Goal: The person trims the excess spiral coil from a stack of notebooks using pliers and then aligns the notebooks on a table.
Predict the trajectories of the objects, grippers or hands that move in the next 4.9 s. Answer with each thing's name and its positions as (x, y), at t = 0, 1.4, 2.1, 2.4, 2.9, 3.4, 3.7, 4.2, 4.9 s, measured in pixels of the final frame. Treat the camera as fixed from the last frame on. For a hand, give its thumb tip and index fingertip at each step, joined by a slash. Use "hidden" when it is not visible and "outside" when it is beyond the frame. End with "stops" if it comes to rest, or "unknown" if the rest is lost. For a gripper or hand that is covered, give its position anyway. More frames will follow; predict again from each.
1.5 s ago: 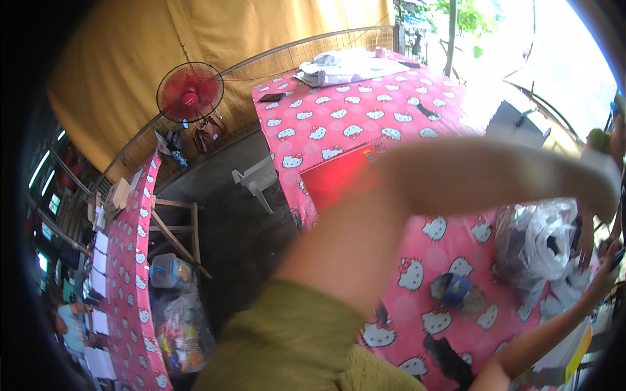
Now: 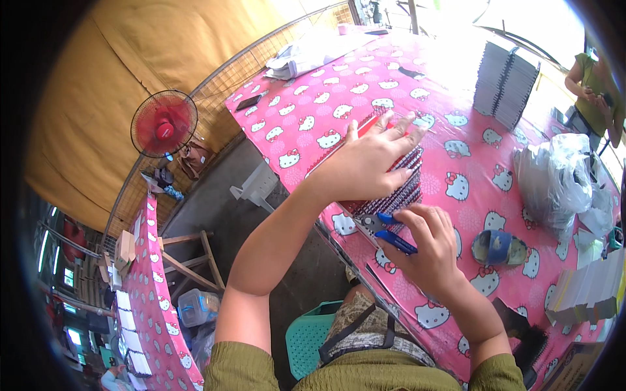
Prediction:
blue-handled cutting pliers: (383, 229) (390, 234) (394, 234) (390, 233) (396, 238) (392, 246) (396, 245) (391, 240) (396, 242)
left hand: (404, 172)/(424, 128) (386, 185)/(428, 127) (386, 181)/(429, 129) (385, 182)/(432, 133) (388, 183)/(431, 134) (393, 191)/(437, 131) (391, 191)/(434, 134) (389, 186)/(422, 121) (381, 175)/(410, 130)
right hand: (386, 238)/(401, 211) (387, 247)/(397, 233) (388, 247)/(399, 225) (390, 244)/(403, 221) (395, 254)/(410, 226) (393, 236)/(397, 250) (392, 259)/(406, 232) (389, 248)/(395, 242) (393, 256)/(405, 232)

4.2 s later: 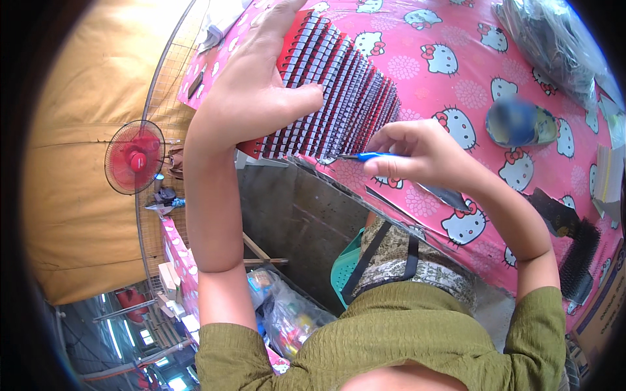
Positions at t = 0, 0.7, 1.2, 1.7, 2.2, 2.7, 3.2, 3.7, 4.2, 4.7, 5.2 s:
blue-handled cutting pliers: (370, 157) (376, 157) (372, 160) (372, 155) (372, 155) (376, 160) (374, 157) (375, 158) (382, 163) (385, 164) (385, 156)
left hand: (315, 92)/outside (302, 84)/(312, 11) (310, 86)/(318, 10) (315, 101)/(322, 11) unknown
right hand: (368, 170)/(379, 156) (381, 176)/(382, 140) (372, 176)/(375, 154) (381, 168)/(376, 140) (374, 176)/(378, 142) (383, 177)/(385, 142) (373, 168)/(386, 155) (380, 169)/(382, 140) (382, 181)/(385, 156) (380, 163)/(393, 168) (386, 171)/(389, 148)

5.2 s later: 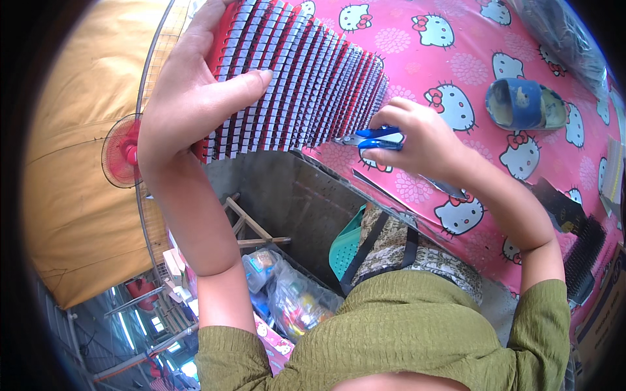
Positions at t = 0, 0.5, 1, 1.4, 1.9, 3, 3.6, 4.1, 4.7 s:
blue-handled cutting pliers: (370, 139) (373, 139) (367, 137) (379, 139) (384, 145) (389, 142) (377, 140) (378, 138) (383, 140)
left hand: (268, 79)/outside (267, 81)/outside (270, 81)/outside (274, 83)/outside (279, 80)/outside (344, 137)/(387, 113) (323, 133)/(358, 110) (323, 130)/(364, 109) (325, 130)/(360, 114)
right hand: (372, 155)/(375, 129) (385, 149)/(383, 121) (373, 147)/(385, 122) (386, 160)/(389, 131) (381, 147)/(393, 148) (394, 152)/(394, 125) (375, 148)/(393, 147) (383, 152)/(385, 123) (386, 153)/(389, 122)

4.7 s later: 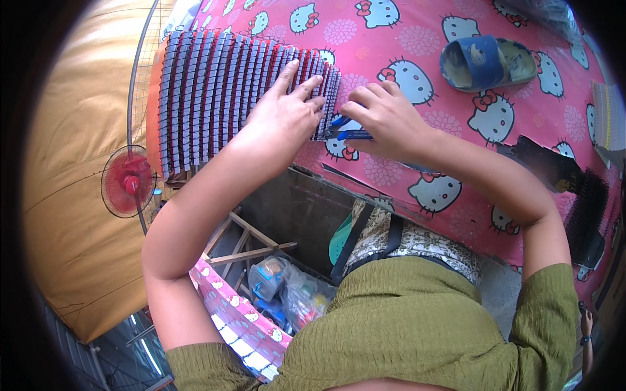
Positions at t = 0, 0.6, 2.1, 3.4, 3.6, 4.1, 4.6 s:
blue-handled cutting pliers: (344, 129) (347, 132) (346, 132) (343, 131) (359, 130) (353, 130) (348, 135)
left hand: (285, 131)/(318, 109) (296, 130)/(324, 108) (307, 131)/(331, 109) (344, 294)/(331, 262) outside outside outside
right hand: (351, 141)/(346, 111) (353, 145)/(352, 116) (356, 142)/(352, 115) (344, 141)/(365, 127) (362, 146)/(361, 119) (362, 139)/(359, 114) (357, 142)/(356, 121)

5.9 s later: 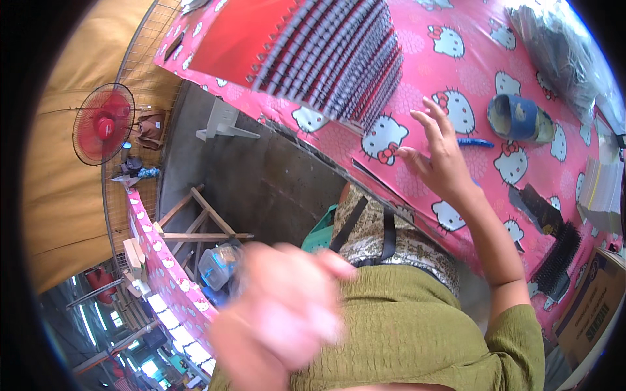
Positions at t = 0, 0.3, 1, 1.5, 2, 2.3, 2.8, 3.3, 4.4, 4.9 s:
stack of red spiral notebooks: (313, 57) (314, 47) (390, 65) (398, 48) (410, 53) (396, 62) (319, 38) (302, 54) (315, 31) (325, 23)
left hand: outside/(184, 362) (235, 90)/(257, 75) (335, 112)/(352, 101) (307, 80)/(335, 61) (272, 45)/(292, 46) (321, 59)/(335, 64) (308, 104)/(337, 94) (304, 85)/(323, 79) (252, 69)/(285, 53) (153, 81)/(189, 42)
right hand: (399, 151)/(415, 111) (407, 90)/(395, 93) (412, 51)/(399, 59) (419, 23)/(409, 31) (439, 80)/(426, 80) (416, 126)/(406, 105) (364, 29)/(352, 43) (391, 20)/(370, 52) outside outside

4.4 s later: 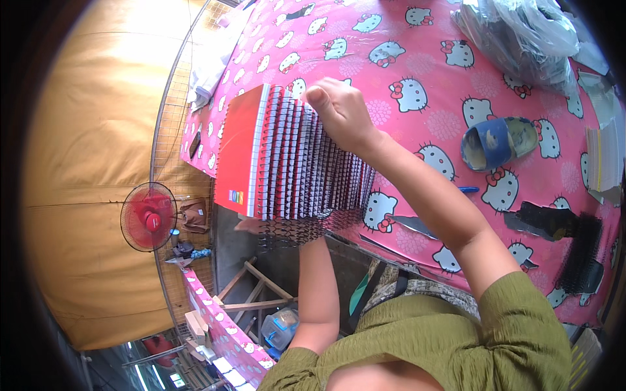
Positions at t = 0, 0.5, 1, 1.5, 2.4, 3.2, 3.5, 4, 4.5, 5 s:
blue-handled cutting pliers: (466, 192) (466, 192) (441, 198) (360, 207) (313, 209) (323, 206) (325, 208) (326, 207) (326, 207) (341, 206)
stack of red spiral notebooks: (289, 156) (283, 171) (270, 171) stops
left hand: (259, 189)/(281, 164) (195, 229)/(206, 191) (283, 227)/(257, 234) (282, 231)/(260, 232) (288, 226)/(269, 228) (280, 225)/(268, 234) (289, 225)/(272, 233) (294, 223)/(274, 230) (297, 223)/(273, 218) (303, 227)/(277, 220)
right hand: (307, 87)/(308, 102) (267, 125)/(280, 78) (444, 211)/(447, 178) (376, 217)/(376, 178) (332, 219)/(333, 166) (341, 216)/(362, 179) (336, 214)/(353, 167) (339, 218)/(360, 175) (337, 217)/(355, 174) (350, 211)/(359, 165)

